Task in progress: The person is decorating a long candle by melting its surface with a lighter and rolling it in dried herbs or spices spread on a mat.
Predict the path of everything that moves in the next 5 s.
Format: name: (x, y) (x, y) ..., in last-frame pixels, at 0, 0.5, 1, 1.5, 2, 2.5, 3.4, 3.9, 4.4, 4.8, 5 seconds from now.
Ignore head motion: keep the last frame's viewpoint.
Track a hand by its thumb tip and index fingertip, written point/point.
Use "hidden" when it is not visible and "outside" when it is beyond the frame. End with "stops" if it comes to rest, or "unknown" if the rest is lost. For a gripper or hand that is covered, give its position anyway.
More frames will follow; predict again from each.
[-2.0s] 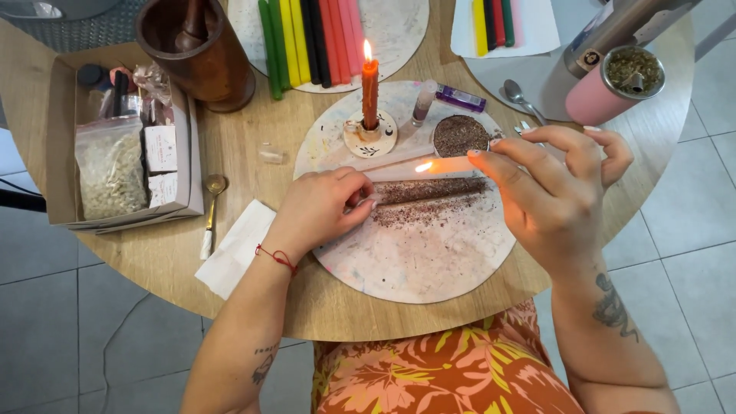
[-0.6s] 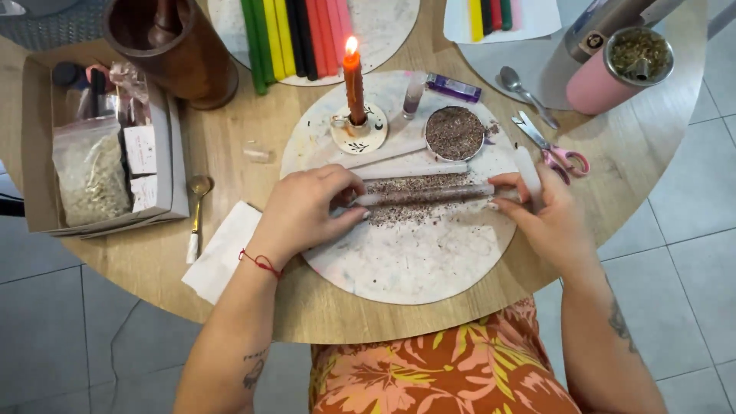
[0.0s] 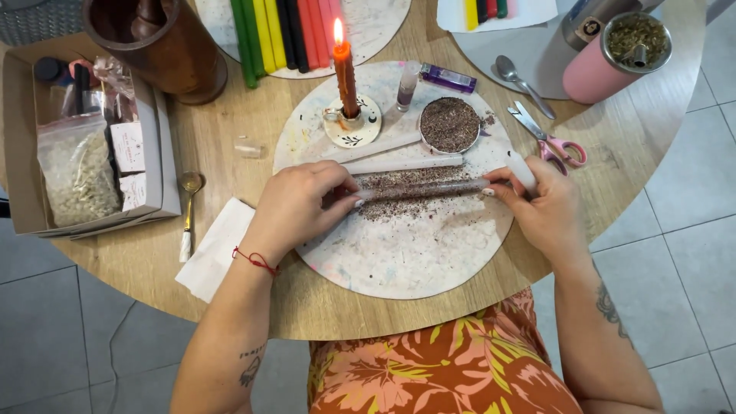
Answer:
plain white taper candle: (523, 175) (535, 154) (535, 162) (534, 170) (533, 179) stops
herb-coated long candle: (419, 190) (422, 189) (420, 193) (410, 193) (383, 197) (390, 195) (411, 192) stops
right hand: (484, 188)/(518, 202) (551, 175)/(556, 161) (468, 128)/(464, 105) (437, 138)/(442, 134) (376, 189)/(382, 183) (392, 186)/(400, 182) (429, 177)/(434, 170) (434, 178)/(439, 173) (448, 175)/(452, 170) (453, 175)/(457, 170) (458, 176)/(460, 172)

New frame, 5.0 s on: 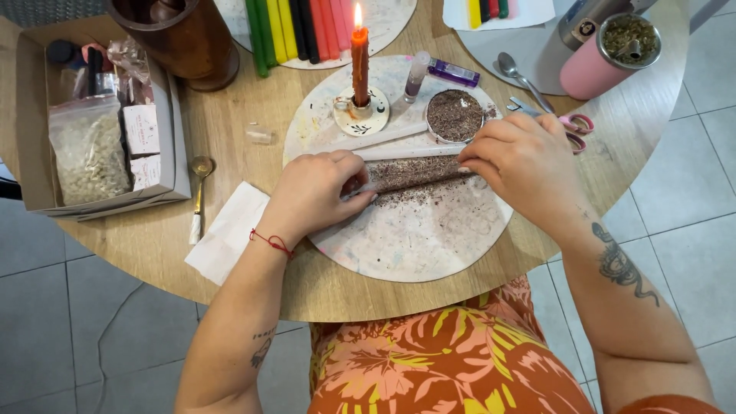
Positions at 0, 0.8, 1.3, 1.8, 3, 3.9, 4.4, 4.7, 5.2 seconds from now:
plain white taper candle: (535, 166) (535, 166) (535, 166) (535, 166) (535, 166) (535, 166) (531, 151) (409, 134) (327, 124)
pink-handled scissors: (563, 124) (563, 124) (563, 124) (563, 124) (563, 124) (563, 124) (563, 124) (563, 124) (567, 148)
left hand: (369, 197)/(359, 183) (368, 196)/(358, 184) (370, 195)/(355, 187) (367, 199)/(360, 186) (369, 198)/(360, 186) (372, 198)/(356, 187) (429, 208)/(430, 178) (419, 133)/(436, 146) (328, 113)/(344, 108)
right hand: (464, 163)/(466, 159) (477, 151)/(479, 146) (456, 119)/(458, 112) (474, 158)/(476, 154) (488, 158)/(491, 153) (486, 117)/(496, 104) (547, 189)/(557, 176) (542, 147)/(547, 143) (587, 168)/(583, 153)

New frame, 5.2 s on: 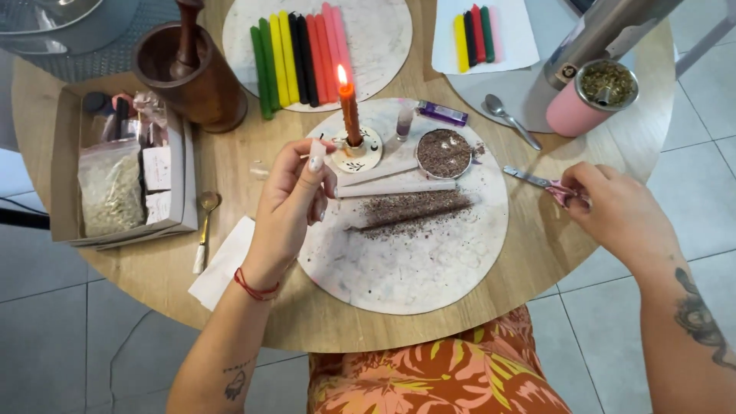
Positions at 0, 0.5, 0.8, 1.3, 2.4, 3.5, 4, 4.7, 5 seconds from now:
plain white taper candle: (316, 167) (277, 172) (279, 209) (268, 167) (209, 219) (395, 200) (407, 107) stops
pink-handled scissors: (550, 185) (368, 190) (285, 160) (296, 164) (433, 178) (518, 192) stops
left hand: (315, 158)/(331, 152) (275, 155)/(284, 141) (272, 158)/(287, 146) (263, 157)/(277, 140) (291, 172)/(289, 158) (385, 203)/(379, 177) (333, 171)/(334, 174) (320, 166)/(322, 173) (324, 167)/(324, 173)
right hand: (577, 202)/(572, 188) (387, 217)/(381, 170) (321, 180)/(314, 143) (332, 181)/(307, 151) (454, 194)/(441, 171) (405, 221)/(394, 199) (407, 113)/(410, 99) (413, 112)/(410, 97) (413, 113)/(414, 96)

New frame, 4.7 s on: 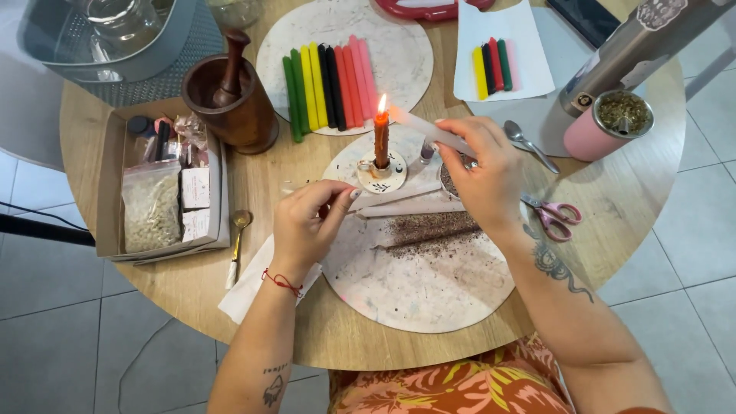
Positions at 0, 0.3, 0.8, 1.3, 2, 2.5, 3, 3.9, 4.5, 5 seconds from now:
plain white taper candle: (439, 135) (441, 134) (495, 151) (540, 204) stops
left hand: (352, 188)/(354, 195) (356, 190)/(355, 195) (364, 192)/(363, 196) (364, 198)/(363, 199) (367, 200)/(361, 203) (367, 202)/(363, 205) (367, 201)/(363, 203) (382, 250)/(375, 228) (381, 251)/(370, 233) (382, 249)/(370, 236)
right hand: (441, 139)/(440, 126) (443, 140)/(445, 125) (490, 160)/(498, 142) (562, 200)/(549, 196) (577, 200)/(547, 202) stops

